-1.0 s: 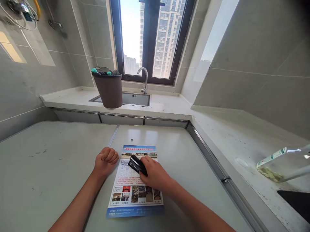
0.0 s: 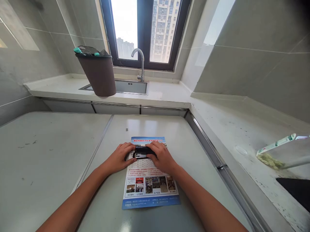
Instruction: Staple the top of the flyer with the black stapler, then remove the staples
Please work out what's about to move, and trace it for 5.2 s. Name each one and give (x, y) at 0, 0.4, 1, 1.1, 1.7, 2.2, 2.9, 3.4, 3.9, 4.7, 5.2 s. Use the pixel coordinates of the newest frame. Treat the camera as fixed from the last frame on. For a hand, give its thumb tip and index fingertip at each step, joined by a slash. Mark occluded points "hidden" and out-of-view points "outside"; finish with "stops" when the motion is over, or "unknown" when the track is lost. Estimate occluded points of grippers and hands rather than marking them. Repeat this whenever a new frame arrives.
black stapler with orange button: (143, 151) (146, 153) (144, 153) (144, 153) (146, 149) (143, 151) (149, 148) stops
left hand: (136, 159)/(138, 150) (136, 158)/(135, 154) (136, 158)/(133, 156) (136, 158)/(134, 156) (133, 150)/(133, 145) (128, 142)/(133, 140) (124, 140)/(127, 140) (133, 152)/(139, 147) (137, 161)/(145, 152) (123, 143)/(125, 143) (125, 145)/(128, 140)
right hand: (148, 154)/(144, 148) (161, 145)/(163, 153) (159, 149)/(167, 153) (158, 148)/(166, 154) (151, 153)/(147, 146) (150, 155)/(143, 154) (149, 152)/(150, 146) (150, 152)/(149, 148) (142, 164)/(134, 165) (181, 135)/(178, 134) (181, 135)/(178, 134)

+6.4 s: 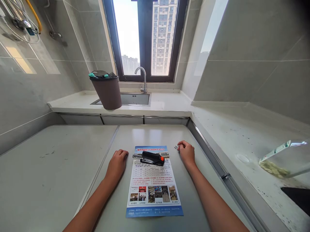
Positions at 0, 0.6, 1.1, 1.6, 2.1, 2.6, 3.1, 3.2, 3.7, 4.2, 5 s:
black stapler with orange button: (152, 159) (152, 159) (151, 158) (152, 158) (151, 158) (152, 158) (151, 159) (151, 159) (151, 159) (153, 160) (162, 151)
left hand: (125, 155)/(129, 153) (126, 154)/(130, 154) (134, 161)/(134, 161) (134, 157)/(136, 157) (137, 157)/(138, 157) (137, 156)/(139, 157) (138, 158)/(139, 157) (138, 158)/(139, 157) (133, 160)/(138, 158) (133, 161)/(134, 159) (139, 160)/(140, 151)
right hand: (181, 146)/(178, 146) (175, 145)/(171, 146) (159, 153)/(156, 152) (154, 160)/(151, 153) (152, 162)/(150, 154) (152, 162)/(150, 154) (152, 162)/(150, 155) (152, 162)/(149, 154) (153, 163)/(149, 154) (154, 164)/(151, 157) (163, 153)/(161, 147)

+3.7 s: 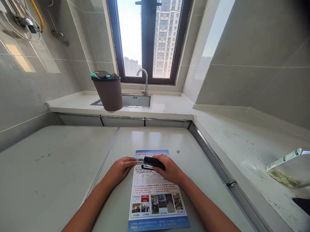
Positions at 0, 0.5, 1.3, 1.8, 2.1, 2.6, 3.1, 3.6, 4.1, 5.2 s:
black stapler with orange button: (154, 164) (156, 165) (165, 155) (171, 151) (169, 156) (166, 166) (167, 166) (169, 166) (168, 166) (145, 169)
blue and white printed flyer: (156, 189) (156, 189) (155, 191) (143, 192) (139, 189) (140, 186) (139, 187) (140, 187) (141, 189) (143, 198)
left hand: (135, 164)/(140, 163) (134, 165)/(135, 163) (140, 164)/(141, 155) (130, 157)/(137, 157) (127, 153)/(131, 151) (128, 151)/(130, 148) (128, 151)/(131, 149) (128, 152)/(131, 150) (126, 155)/(132, 151) (128, 160)/(132, 156)
right hand: (155, 168)/(151, 158) (157, 170)/(154, 162) (166, 158)/(164, 151) (175, 154)/(170, 145) (172, 159)/(167, 151) (164, 156)/(168, 167) (164, 158)/(166, 168) (160, 160)/(161, 165) (164, 156)/(166, 162) (145, 175)/(144, 167)

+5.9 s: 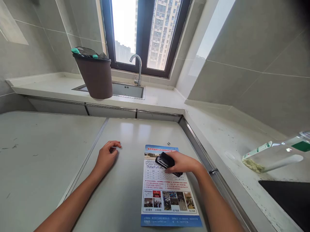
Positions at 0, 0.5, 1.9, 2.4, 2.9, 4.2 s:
black stapler with orange button: (168, 164) (169, 164) (169, 164) (147, 163) (117, 161) (115, 162)
blue and white printed flyer: (168, 185) (167, 184) (167, 184) (142, 185) (109, 185) (144, 193)
left hand: (115, 152)/(120, 149) (116, 149)/(119, 152) (115, 151)/(118, 153) (96, 146)/(89, 151) (96, 147)/(91, 150) (96, 149)/(91, 150)

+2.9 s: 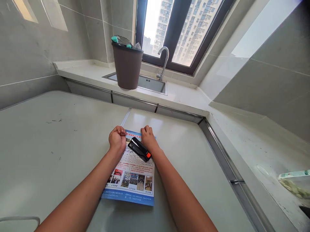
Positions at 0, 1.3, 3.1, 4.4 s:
black stapler with orange button: (139, 149) (138, 149) (164, 156) (164, 159)
blue and white printed flyer: (132, 168) (170, 200) stops
left hand: (123, 132)/(119, 134) (124, 134)/(120, 134) (155, 172)/(161, 164) (154, 171)/(153, 162)
right hand: (145, 135)/(140, 133) (189, 144)/(187, 148) (171, 169)/(170, 156) (176, 169)/(172, 158)

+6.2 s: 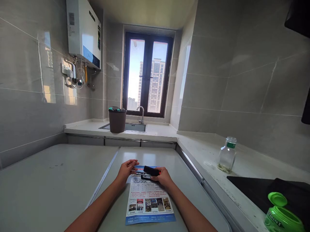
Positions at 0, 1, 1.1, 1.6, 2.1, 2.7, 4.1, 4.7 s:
black stapler with orange button: (151, 173) (151, 175) (151, 175) (151, 175) (151, 175) (151, 175) (147, 174) (147, 179)
left hand: (137, 161)/(138, 162) (133, 162)/(133, 163) (128, 163)/(129, 163) (130, 168)/(132, 162) (130, 168)/(133, 163) (129, 165)/(131, 165) (137, 179)/(139, 177) (141, 185)/(142, 170)
right hand: (150, 178)/(150, 173) (159, 167)/(157, 165) (165, 168)/(163, 167) (169, 167)/(168, 166) (167, 169)/(164, 165) (166, 169)/(163, 167) (148, 180)/(145, 169) (146, 183)/(143, 173)

